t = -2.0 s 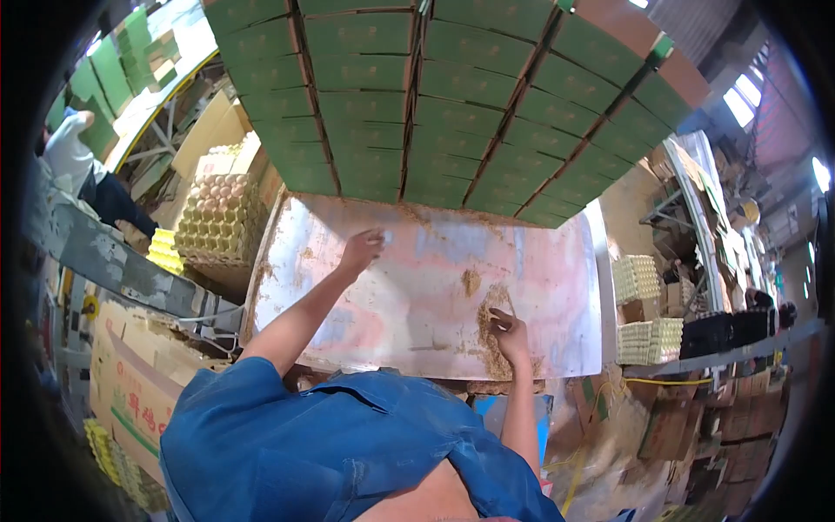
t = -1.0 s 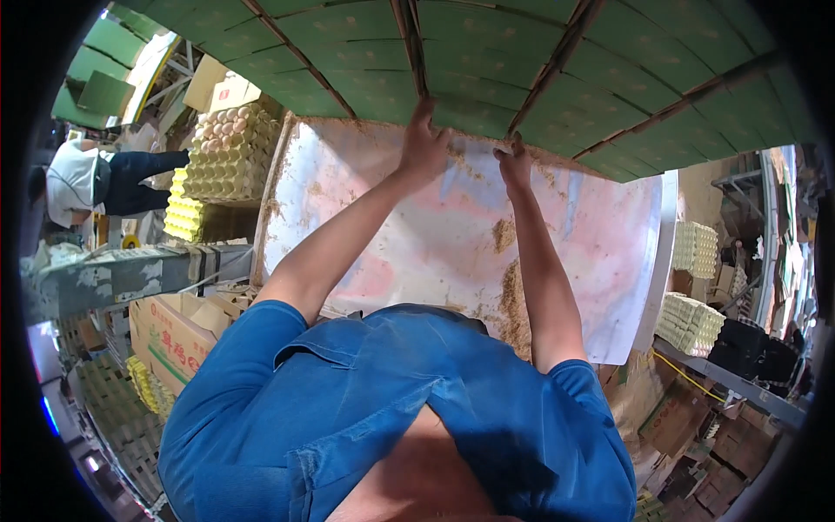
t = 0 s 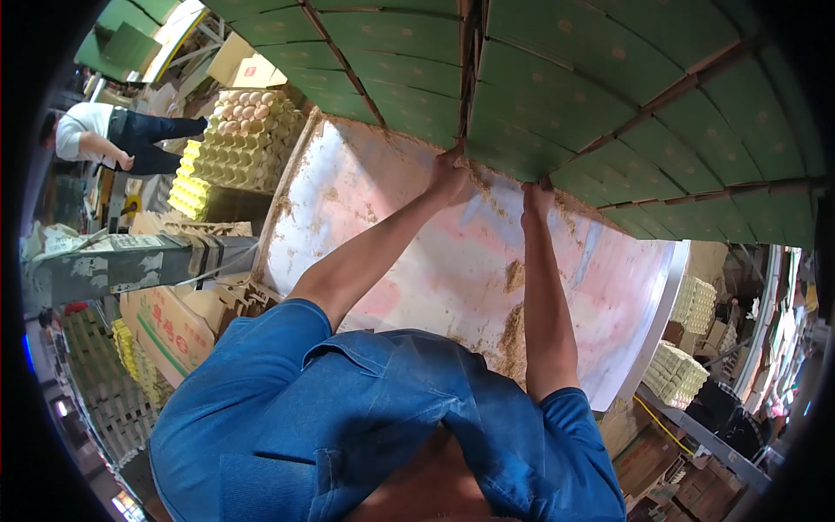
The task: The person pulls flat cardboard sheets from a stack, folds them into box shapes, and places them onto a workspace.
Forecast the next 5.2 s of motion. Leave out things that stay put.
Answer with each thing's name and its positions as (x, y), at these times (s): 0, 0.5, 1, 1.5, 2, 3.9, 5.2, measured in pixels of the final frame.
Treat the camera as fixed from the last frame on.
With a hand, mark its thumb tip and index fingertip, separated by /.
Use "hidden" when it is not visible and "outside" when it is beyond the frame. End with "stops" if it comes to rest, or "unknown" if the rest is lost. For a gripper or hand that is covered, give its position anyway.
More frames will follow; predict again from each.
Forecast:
green cardboard box: hidden hidden outside (759, 109) (799, 287) outside (494, 465)
green cardboard box: hidden (651, 68) (632, 58) (637, 224) (649, 307) (533, 517) (533, 517)
green cardboard box: (581, 46) (586, 112) (582, 109) (576, 271) (587, 353) (522, 468) (522, 468)
green cardboard box: (551, 91) (551, 144) (552, 145) (541, 284) (549, 355) hidden (504, 430)
green cardboard box: (534, 123) (531, 163) (532, 170) (521, 283) (527, 346) hidden (484, 412)
green cardboard box: (522, 144) (516, 178) (515, 190) (497, 301) (499, 368) hidden (488, 367)
green cardboard box: (513, 158) (506, 189) (505, 200) (491, 295) (493, 352) hidden (482, 344)
green cardboard box: (506, 168) (499, 198) (498, 209) (486, 291) (486, 343) hidden (476, 335)
left hand: (468, 162)/(474, 144) (465, 142)/(473, 143) (464, 127)/(484, 141) (458, 215)/(480, 221) (462, 278)/(478, 270) outside (491, 416)/(522, 400)
right hand: (527, 171)/(538, 165) (548, 205)/(547, 195) (578, 171)/(566, 157) (574, 260)/(564, 239) (561, 328)/(566, 301) unknown

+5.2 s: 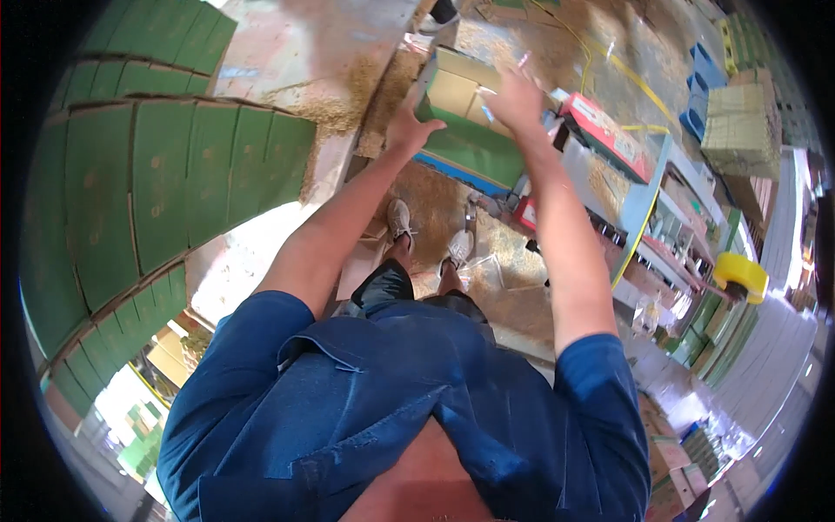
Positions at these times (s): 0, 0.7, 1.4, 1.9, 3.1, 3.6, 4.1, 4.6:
green cardboard box: (472, 115) (545, 142) (587, 186) hidden hidden hidden hidden hidden
green cardboard box: (85, 222) (85, 222) (85, 222) (85, 222) (649, 40) (491, 127) (481, 125) (486, 133)
left hand: (443, 125)/(418, 88) (505, 132)/(504, 105) (400, 210)/(405, 198) (242, 229)/(254, 190) (208, 275)/(219, 155) (420, 146)/(437, 125) (441, 146)/(435, 124) (437, 129)/(425, 100)
right hand: (483, 93)/(501, 73) (516, 179)/(520, 149) (489, 231)/(488, 214) unknown

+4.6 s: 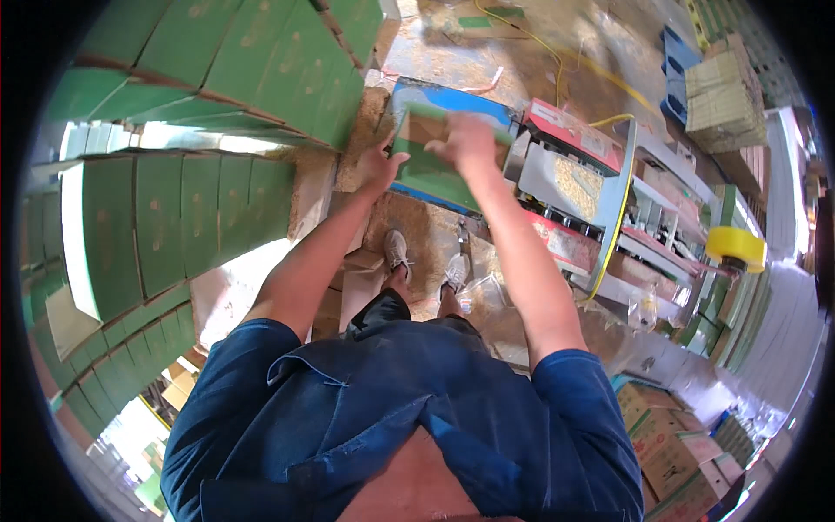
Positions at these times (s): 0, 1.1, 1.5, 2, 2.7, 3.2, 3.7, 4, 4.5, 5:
green cardboard box: (450, 154) (537, 201) hidden hidden hidden hidden hidden hidden hidden hidden
green cardboard box: (104, 238) (104, 238) (104, 238) (80, 207) (459, 162) (466, 143) (460, 145) (469, 150) (472, 140) (547, 175)
left hand: (409, 158)/(395, 132) (450, 220)/(457, 199) (216, 256)/(226, 205) (147, 285)/(188, 204) (420, 201)/(430, 177) (420, 165)/(409, 145) (424, 158)/(409, 125) (424, 154)/(424, 121) (427, 142)/(429, 112) (509, 184)/(519, 155)
right hand: (436, 152)/(449, 122) (458, 257)/(459, 235) (122, 325)/(74, 298) (52, 266)/(53, 213) (482, 230)/(477, 193) (497, 192)/(501, 178) (437, 174)/(448, 126) (448, 176)/(449, 137) (462, 170)/(460, 138) (449, 298)/(447, 281)

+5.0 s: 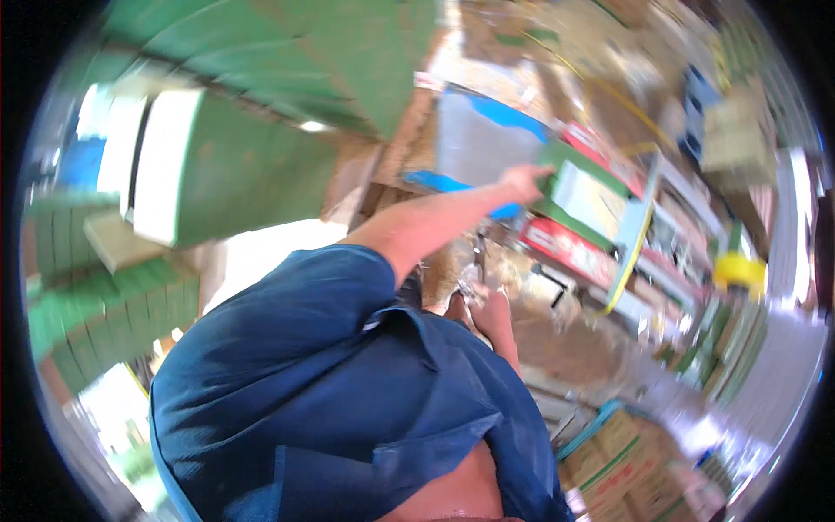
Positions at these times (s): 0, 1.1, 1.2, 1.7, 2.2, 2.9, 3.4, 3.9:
green cardboard box: (163, 167) (156, 137) (156, 130) (449, 165) (495, 147) (488, 157) (519, 153) (579, 191)
left hand: (540, 198)/(552, 171) (219, 218)/(269, 165) (219, 220)/(271, 166) (362, 229)/(382, 188) (440, 182)/(431, 161) (453, 149)/(437, 129) (482, 163)/(486, 129) (536, 210)/(545, 178)
right hand: (473, 300)/(472, 284) (151, 223)/(153, 197) (152, 220)/(157, 198) (485, 281)/(493, 248) (507, 212)/(505, 184) (484, 130)/(504, 110) (510, 183)/(512, 149) (499, 286)/(503, 269)

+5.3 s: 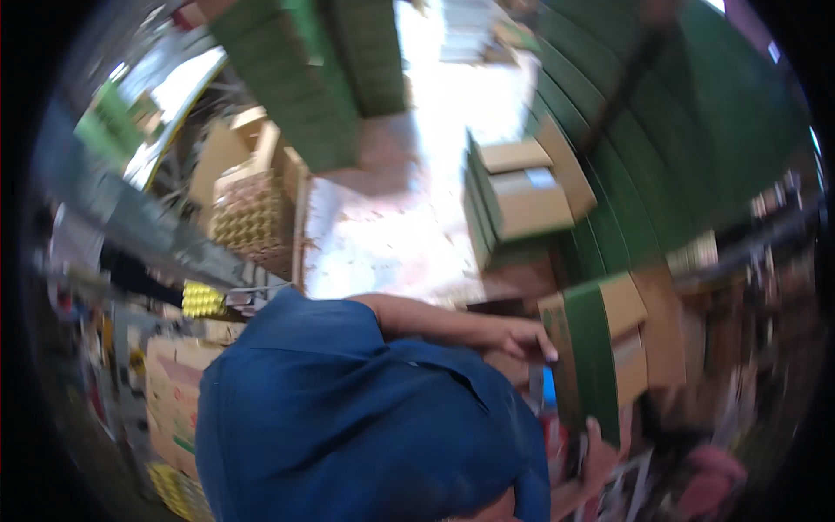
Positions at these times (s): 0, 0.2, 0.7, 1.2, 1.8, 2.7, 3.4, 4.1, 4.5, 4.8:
green cardboard box: (611, 346) (599, 360) (598, 360) (595, 361) (599, 400) hidden hidden hidden hidden hidden
green cardboard box: (524, 187) (524, 187) (524, 187) (524, 187) (524, 187) (522, 187) (580, 338) (585, 358) (590, 349) (581, 354)
left hand: (542, 359)/(565, 355) (549, 367)/(565, 366) (559, 346)/(566, 327) (567, 338)/(581, 314) (573, 381)/(592, 370) (485, 258)/(493, 266) (527, 358)/(544, 352) (551, 347)/(559, 323) (563, 336)/(569, 311) (564, 338)/(576, 310)
right hand: (589, 421)/(600, 413) (571, 415)/(579, 403) (560, 402)/(569, 395) (578, 352)/(601, 342) (553, 401)/(571, 389) (480, 227)/(492, 201) (568, 405)/(570, 388) (561, 402)/(565, 394) (614, 371)/(631, 367) (580, 338)/(601, 335)

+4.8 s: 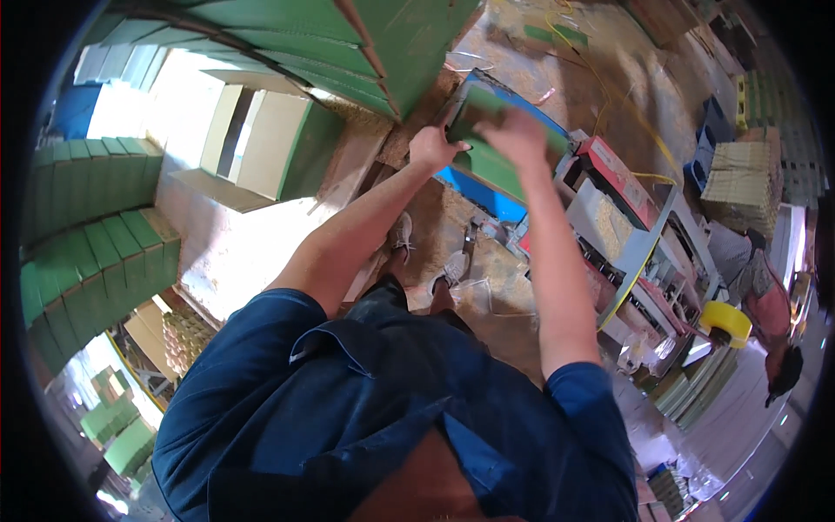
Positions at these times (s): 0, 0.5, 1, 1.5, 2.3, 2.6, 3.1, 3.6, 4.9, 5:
green cardboard box: (506, 146) (544, 170) (594, 215) hidden hidden hidden hidden hidden hidden hidden
green cardboard box: (257, 141) (257, 141) (257, 141) (257, 141) (459, 186) (513, 173) (507, 158) (527, 171) (578, 255) hidden
left hand: (471, 147)/(456, 109) (507, 170)/(514, 137) (533, 217)/(547, 186) (336, 190)/(346, 179) (426, 217)/(439, 199) (462, 196)/(451, 162) (472, 158)/(458, 131) (470, 159)/(469, 118) (296, 208)/(273, 189) (280, 190)/(244, 169)
right hand: (486, 136)/(509, 108) (522, 204)/(529, 176) (468, 277)/(472, 260) (284, 194)/(269, 159) (514, 263)/(502, 235) (535, 235)/(533, 212) (549, 167)/(565, 146) (498, 195)/(506, 153) (369, 212)/(360, 151) (336, 210)/(321, 151)

